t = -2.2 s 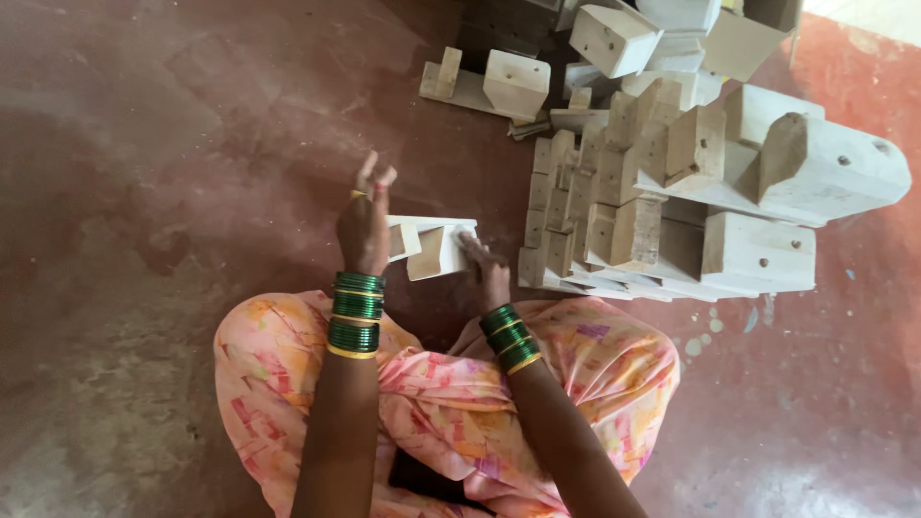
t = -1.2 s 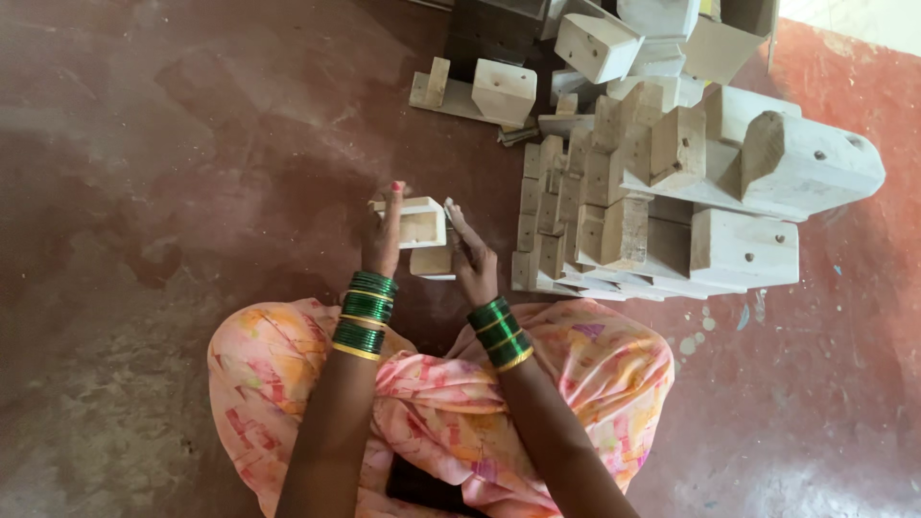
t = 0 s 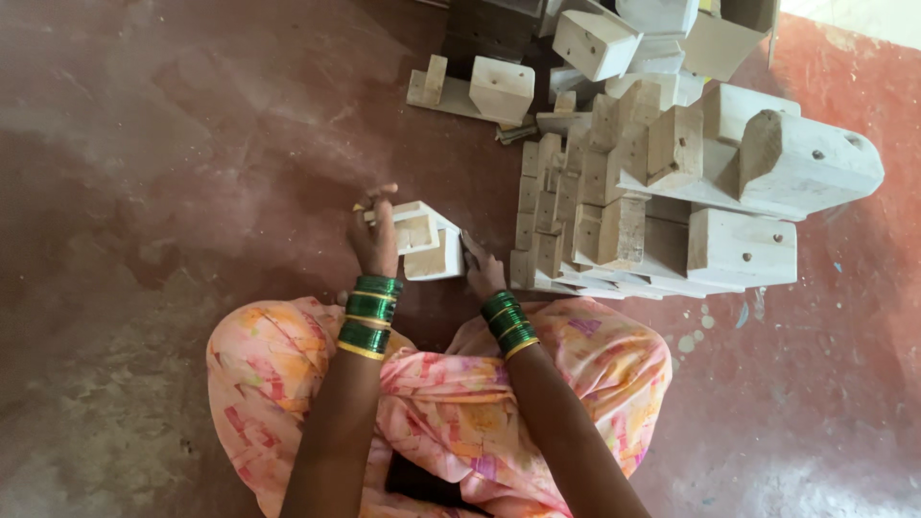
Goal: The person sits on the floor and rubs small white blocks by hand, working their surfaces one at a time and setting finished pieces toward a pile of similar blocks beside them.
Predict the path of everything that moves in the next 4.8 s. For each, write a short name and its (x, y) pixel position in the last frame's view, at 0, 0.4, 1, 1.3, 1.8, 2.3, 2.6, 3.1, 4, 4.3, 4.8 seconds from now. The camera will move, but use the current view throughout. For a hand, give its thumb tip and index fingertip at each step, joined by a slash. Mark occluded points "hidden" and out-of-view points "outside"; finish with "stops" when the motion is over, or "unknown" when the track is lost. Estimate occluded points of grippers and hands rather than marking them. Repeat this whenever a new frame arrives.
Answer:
small grey sandpaper piece: (466, 242) (470, 229) (452, 233) (429, 235) (411, 243) (411, 241) (470, 226) (472, 228) (448, 244) (424, 241) (470, 265)
left hand: (382, 200)/(392, 189) (361, 191)/(373, 199) (429, 232)/(410, 195) (388, 207)/(392, 228) (393, 211)/(407, 203) (402, 201)/(399, 183) (413, 203)/(412, 185) (404, 202)/(410, 196) (383, 194)/(362, 181) (400, 211)/(390, 197) (404, 225)/(381, 176)
right hand: (463, 248)/(457, 221) (469, 230)/(465, 214) (470, 240)/(465, 221) (440, 261)/(435, 235) (417, 273)/(414, 241) (419, 267)/(420, 235) (459, 237)/(463, 215) (468, 229)/(477, 208) (451, 254)/(455, 222) (432, 259)/(437, 229) (483, 250)/(477, 238)

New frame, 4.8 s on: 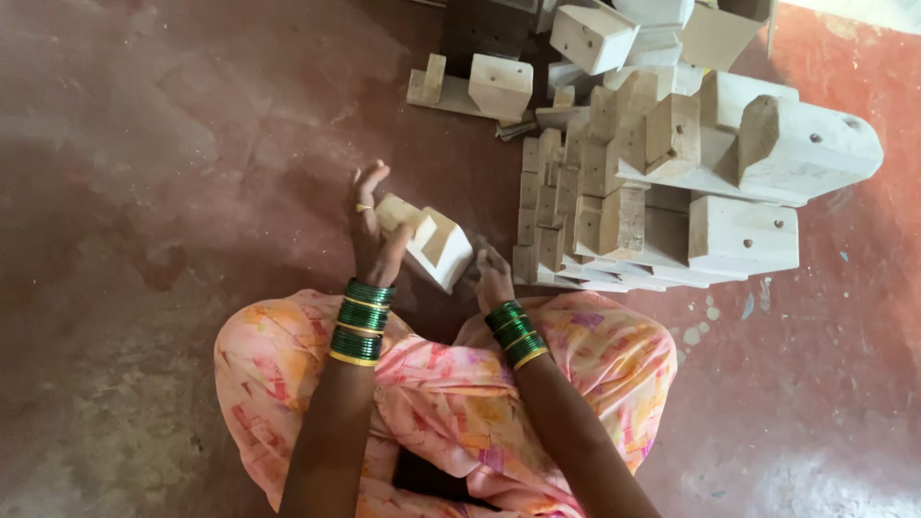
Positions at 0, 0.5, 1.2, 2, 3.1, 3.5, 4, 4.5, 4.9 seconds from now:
white stepped wooden block: (422, 240) (403, 228) (413, 258) (429, 260) (434, 244) (419, 234) (430, 240) (427, 239) (411, 233)
small grey sandpaper piece: (473, 263) (459, 243) (465, 249) (451, 249) (469, 214) (457, 233) (445, 253) (429, 244) (481, 219)
left hand: (407, 223)/(382, 175) (345, 210)/(334, 185) (357, 206)/(342, 195) (417, 228)/(420, 206) (397, 197)/(421, 189) (348, 195)/(384, 195) (364, 202)/(401, 208) (358, 203)/(391, 198) (351, 200)/(380, 203)
right hand: (486, 248)/(480, 236) (453, 257)/(451, 233) (471, 254)/(469, 237) (462, 258)/(456, 243) (473, 231)/(469, 201) (407, 315)/(397, 277) (445, 249)/(435, 249) (430, 259)/(429, 230) (483, 231)/(481, 211)

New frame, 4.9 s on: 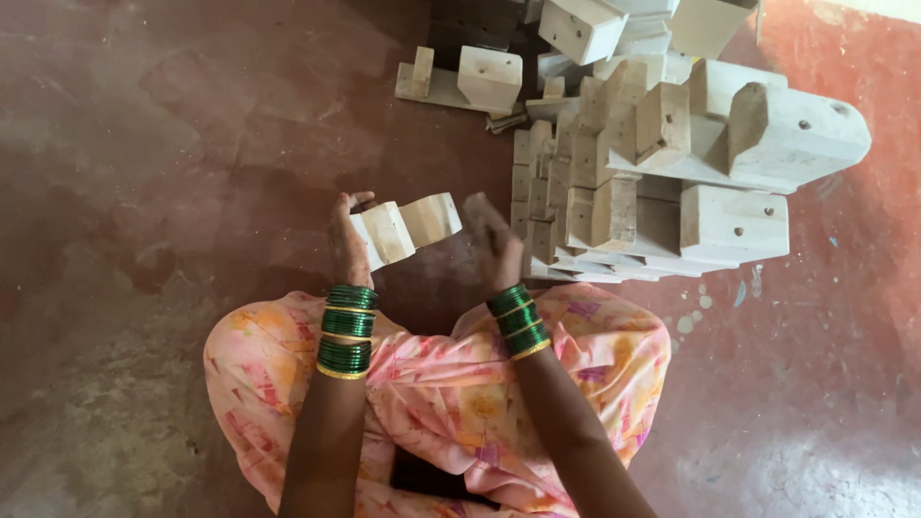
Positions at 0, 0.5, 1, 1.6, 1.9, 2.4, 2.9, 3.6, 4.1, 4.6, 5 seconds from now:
white stepped wooden block: (403, 229) (405, 231) (397, 230) (408, 222) (407, 227) (423, 240) (416, 239) (390, 209) (390, 214) (402, 225) (391, 220)
small grey sandpaper piece: (473, 213) (445, 221) (430, 241) (450, 237) (456, 224) (433, 273) (426, 268) (442, 243) (453, 226) (433, 220) (422, 232)
left hand: (342, 197)/(371, 199) (358, 203)/(374, 205) (346, 216)/(355, 208) (369, 211)/(368, 189) (360, 221)/(365, 190) (386, 220)/(400, 189) (377, 203)/(383, 184) (334, 215)/(347, 195) (329, 222)/(345, 204) (347, 227)/(367, 214) (337, 225)/(339, 202)
right hand: (476, 225)/(473, 205) (448, 228)/(445, 209) (432, 243)/(436, 223) (460, 229)/(451, 220) (462, 230)/(463, 219) (423, 272)/(418, 254) (422, 277)/(415, 254) (422, 253)/(410, 215) (453, 235)/(452, 208) (441, 240)/(437, 215) (433, 251)/(422, 229)

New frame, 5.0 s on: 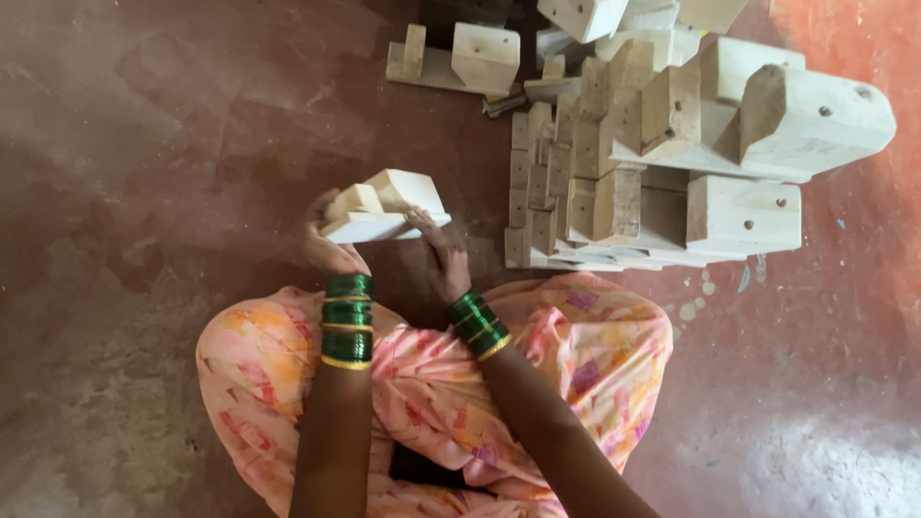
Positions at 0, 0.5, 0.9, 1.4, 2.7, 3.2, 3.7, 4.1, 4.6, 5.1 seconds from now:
white stepped wooden block: (386, 209) (425, 233) (394, 239) (407, 235) (411, 243) (420, 243) (419, 242) (420, 241) (422, 241) (407, 242)
small grey sandpaper piece: (419, 220) (476, 227) (470, 228) (468, 234) (448, 225) (443, 226) (449, 229) (420, 239) (440, 239) (461, 234)
left hand: (331, 215)/(332, 191) (395, 194)/(400, 171) (327, 194)/(323, 188) (365, 192)/(343, 175) (394, 212)/(395, 192) (393, 218)/(399, 197) (387, 216)/(392, 195) (384, 220)/(392, 200) (385, 212)/(389, 191) (349, 194)/(321, 183)
right hand: (431, 239)/(419, 217) (487, 220)/(484, 211) (482, 213)/(472, 202) (466, 219)/(454, 205) (441, 229)/(445, 214) (439, 234)/(439, 211) (452, 233)/(449, 219) (435, 260)/(421, 238) (445, 248)/(440, 228) (452, 241)/(450, 224)

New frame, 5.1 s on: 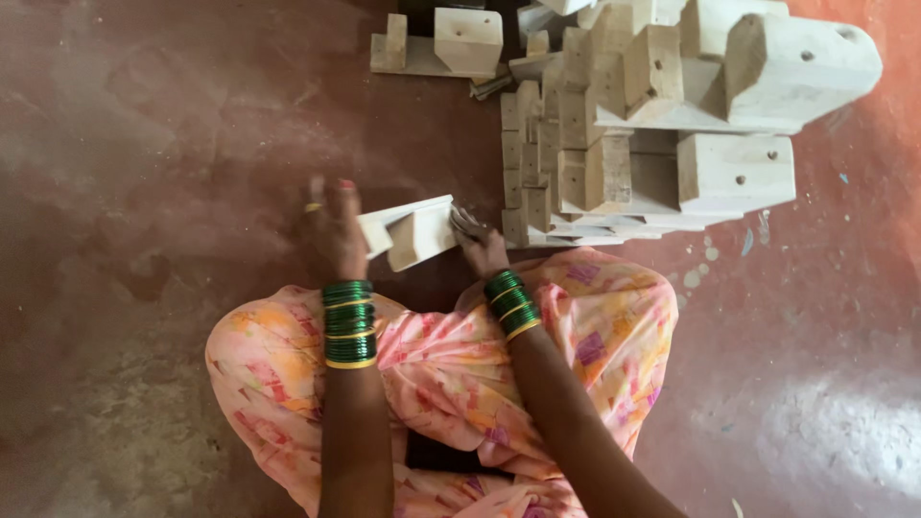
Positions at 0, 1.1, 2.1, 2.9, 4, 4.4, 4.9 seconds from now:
white stepped wooden block: (406, 233) (390, 209) (410, 223) (410, 233) (412, 232) (398, 223) (395, 221)
small grey sandpaper piece: (460, 222) (474, 219) (424, 200) (391, 217) (469, 202) (477, 227) (455, 250)
left hand: (344, 189)/(316, 181) (357, 201)/(299, 157) (366, 194)/(341, 153) (358, 199)/(373, 177) (367, 206)/(379, 195) (328, 188)/(351, 198) (319, 185)/(344, 195)
right hand: (452, 229)/(449, 213) (473, 221)/(477, 198) (424, 231)/(424, 201) (406, 239)/(394, 218) (484, 202)/(475, 202) (489, 202)/(467, 207) (455, 213)/(446, 230)

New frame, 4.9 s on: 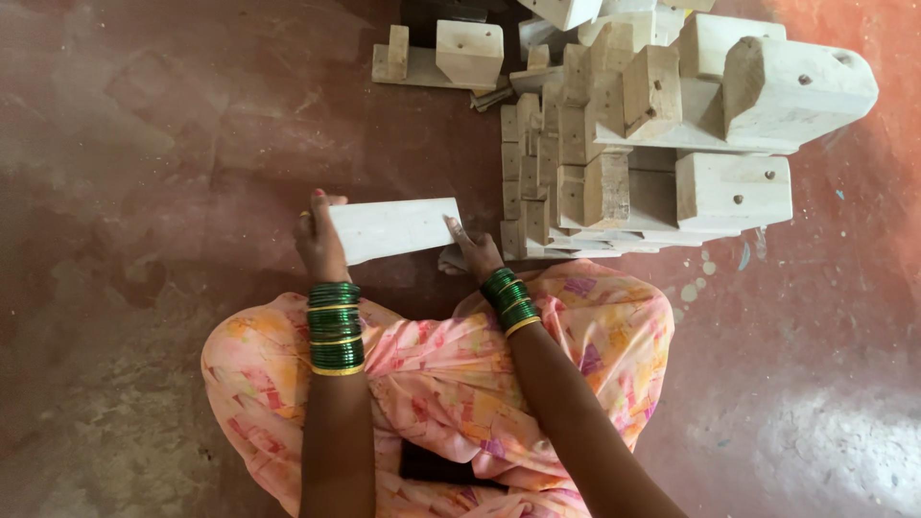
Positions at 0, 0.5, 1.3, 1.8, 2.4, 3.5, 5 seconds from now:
white stepped wooden block: (393, 229) (397, 229) (399, 215) (402, 217) (403, 216) (407, 261) (410, 243)
small grey sandpaper piece: (453, 259) (472, 235) (433, 222) (443, 204) (439, 208) (440, 228) (446, 222)
left hand: (318, 193)/(342, 203) (327, 201)/(321, 187) (338, 200)/(344, 189) (348, 209)/(377, 211) (343, 205)/(367, 211) (382, 209)/(372, 186) (392, 231)/(349, 174)
right hand: (454, 222)/(444, 238) (466, 224)/(475, 207) (433, 227)/(438, 200) (438, 204)/(436, 185) (438, 218)/(431, 197) (433, 228)/(425, 209) (457, 217)/(458, 213)

